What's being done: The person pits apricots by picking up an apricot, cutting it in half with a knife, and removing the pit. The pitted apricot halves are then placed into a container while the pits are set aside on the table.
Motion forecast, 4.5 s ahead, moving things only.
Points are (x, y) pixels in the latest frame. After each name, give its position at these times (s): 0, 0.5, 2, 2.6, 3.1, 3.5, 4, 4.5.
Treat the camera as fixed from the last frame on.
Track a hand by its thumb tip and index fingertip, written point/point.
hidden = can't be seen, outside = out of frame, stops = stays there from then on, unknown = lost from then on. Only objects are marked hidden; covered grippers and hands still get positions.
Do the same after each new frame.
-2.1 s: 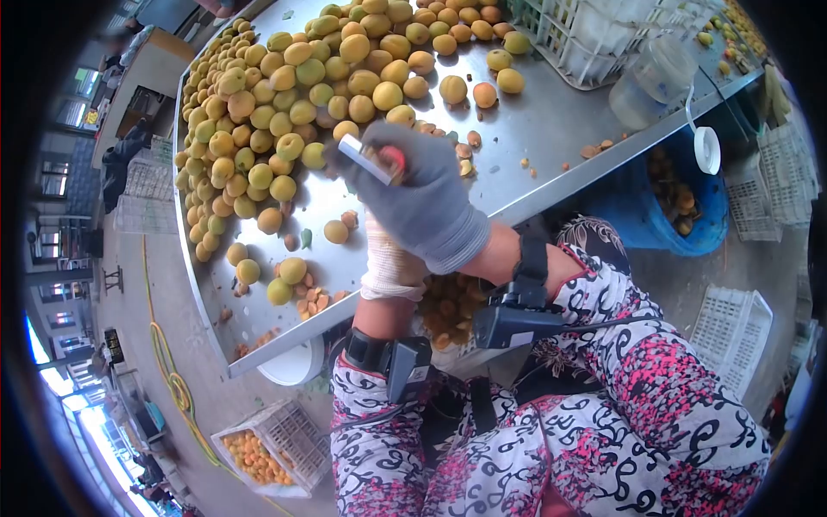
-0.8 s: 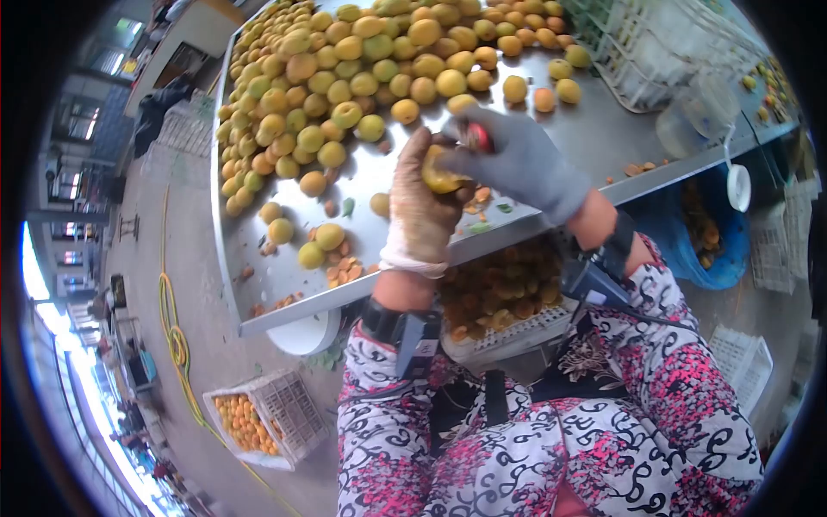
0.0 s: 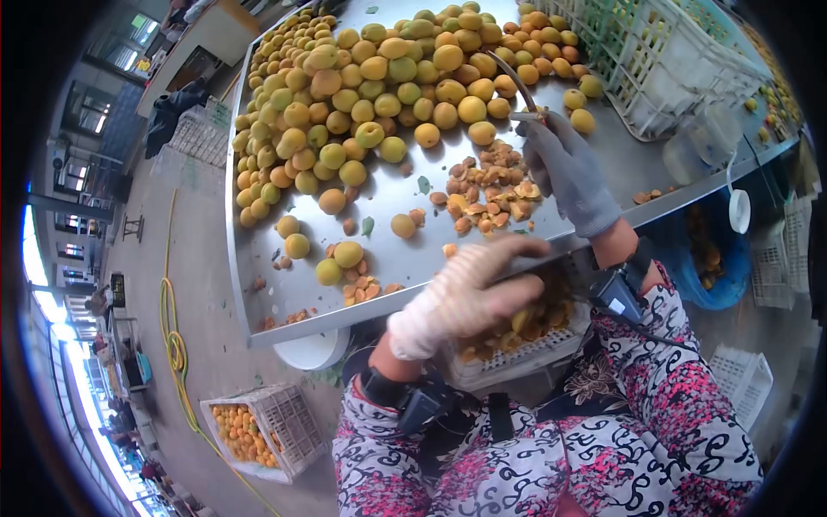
curved knife with red handle and pitting scoop: (529, 106) (537, 100) (511, 118) (495, 141) (487, 133) (489, 139) (474, 153) (475, 141)
yellow-green apricot: (297, 246) (297, 246) (294, 244) (408, 155) (448, 152) (462, 164) (457, 178) (443, 172)
left hand: (535, 289)/(543, 255) (617, 318)/(649, 262) (309, 240)/(286, 238) (374, 159)/(415, 123) (415, 142)/(457, 124) (434, 147)/(472, 146) (432, 154)/(469, 168) (446, 162)/(431, 148)
right hand: (530, 126)/(521, 129) (539, 116)/(528, 125) (512, 138)/(505, 152) (499, 167)/(496, 168) (497, 157)/(491, 167) (496, 159)/(497, 165) (481, 176)/(490, 178) (480, 158)/(494, 160)

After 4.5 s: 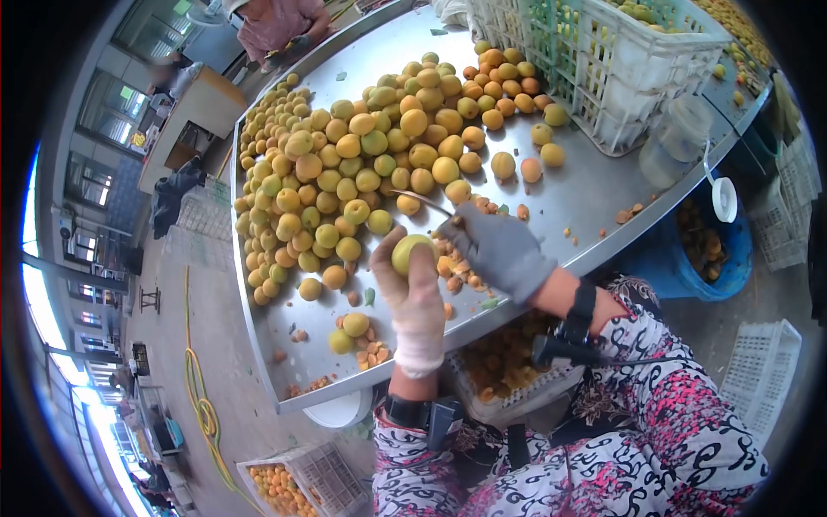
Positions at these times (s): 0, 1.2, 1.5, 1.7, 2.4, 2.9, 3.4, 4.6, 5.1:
curved knife with red handle and pitting scoop: (443, 213) (439, 254) (440, 247) (438, 255) (439, 253) (437, 260) (458, 211) (459, 221) (457, 292)
yellow-green apricot: (413, 256) (401, 235) (398, 237) (397, 239) (402, 237) (406, 244) (399, 257) (456, 240) (428, 260)
left hand: (415, 247)/(403, 231) (388, 235)/(416, 213) (389, 241)/(401, 214) (384, 238)/(415, 220) (382, 237)/(415, 222) (385, 234)/(407, 227) (399, 255)/(382, 228) (429, 237)/(444, 223) (403, 249)/(442, 234)
right hand: (449, 230)/(465, 225) (432, 273)/(433, 254) (437, 270)/(436, 253) (435, 272)/(434, 252) (436, 275)/(444, 259) (433, 276)/(440, 257) (448, 234)/(452, 248) (450, 232)/(456, 221) (469, 314)/(472, 297)

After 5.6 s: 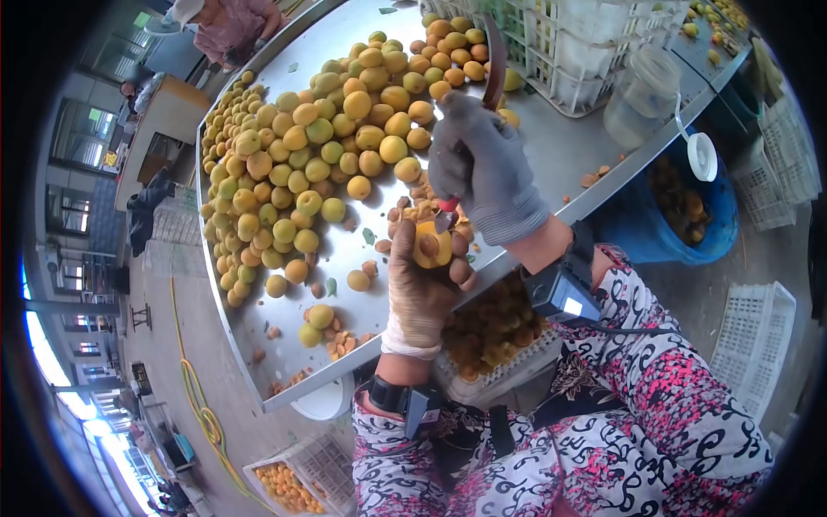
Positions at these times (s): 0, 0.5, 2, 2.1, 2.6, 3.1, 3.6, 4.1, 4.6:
curved knife with red handle and pitting scoop: (491, 98) (497, 99) (385, 225) (381, 246) (417, 193) (400, 170) (382, 192) (390, 181) (377, 208)
yellow-green apricot: (432, 244) (437, 251) hidden hidden (391, 267) hidden hidden hidden hidden
yellow apricot: (320, 317) (320, 317) (320, 317) (320, 317) (320, 317) (318, 298) (314, 269) (368, 242) (359, 241)
left hand: (400, 220)/(436, 212) (411, 218)/(443, 228) (359, 217)/(400, 205) (354, 223)/(391, 210) (395, 262)/(411, 246) (332, 307)/(306, 280) (302, 273)/(318, 244) (354, 239)/(370, 213) (328, 237)/(370, 208)
right hand: (443, 100)/(460, 141) (445, 107)/(461, 151) (386, 238)/(388, 216) (388, 257)/(387, 228) (394, 215)/(413, 197) (397, 195)/(403, 193) (382, 214)/(392, 224) (390, 202)/(392, 216) (382, 231)/(383, 232)

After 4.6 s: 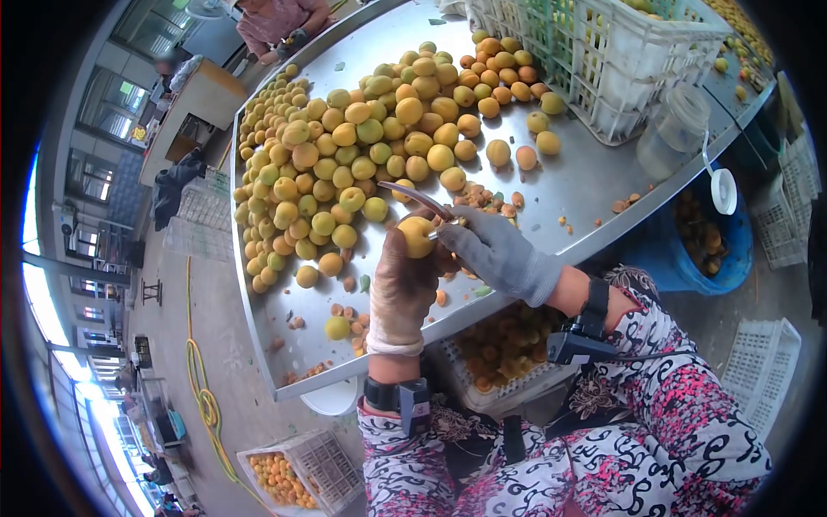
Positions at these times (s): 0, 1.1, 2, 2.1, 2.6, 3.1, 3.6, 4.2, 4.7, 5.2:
curved knife with red handle and pitting scoop: (437, 209) (436, 248) (444, 238) (443, 228) (446, 223) (441, 220) (435, 226) (441, 237) (432, 237) (431, 240)
yellow apricot: (416, 238) (405, 229) (401, 216) (401, 214) (409, 214) (419, 210) (423, 220) (430, 232) (402, 229) (396, 234)
left hand: (387, 231)/(426, 209) (392, 229)/(404, 208) (389, 219)/(416, 199) (392, 217)/(409, 196) (420, 217)/(412, 200) (413, 207)/(417, 201) (402, 205)/(410, 203) (410, 221)/(420, 214) (383, 218)/(401, 214) (376, 229)/(396, 222)
right hand: (442, 231)/(438, 232) (428, 262)/(434, 256) (434, 252)/(436, 227) (437, 247)/(441, 231) (438, 242)/(446, 238) (435, 240)/(447, 231) (431, 244)/(447, 238) (437, 252)/(445, 251) (439, 257)/(460, 246) (433, 263)/(449, 261)

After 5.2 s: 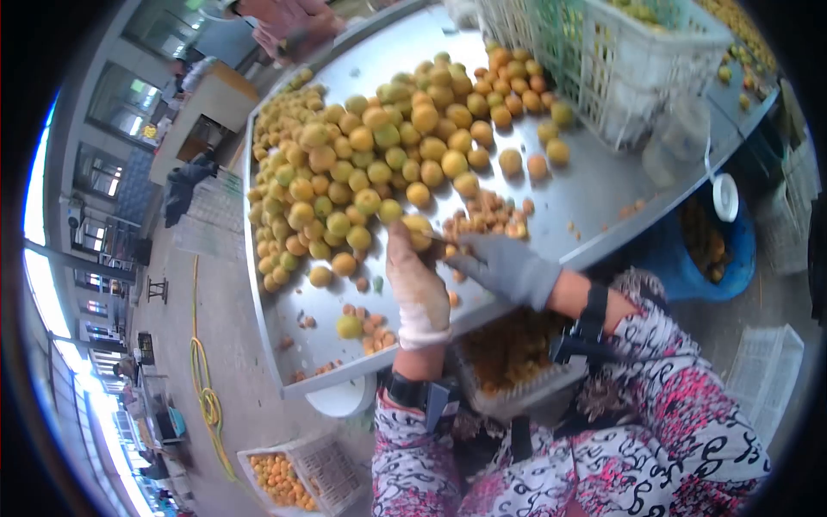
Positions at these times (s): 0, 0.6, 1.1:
curved knife with red handle and pitting scoop: (446, 240) (466, 192) (464, 178)
yellow apricot: (415, 233) (466, 241) (458, 232)
left hand: (394, 228)/(413, 223) (487, 249)/(454, 211) (482, 230)/(449, 198)
right hand: (448, 263)/(462, 262) (455, 217)/(455, 222) (446, 201)/(444, 205)

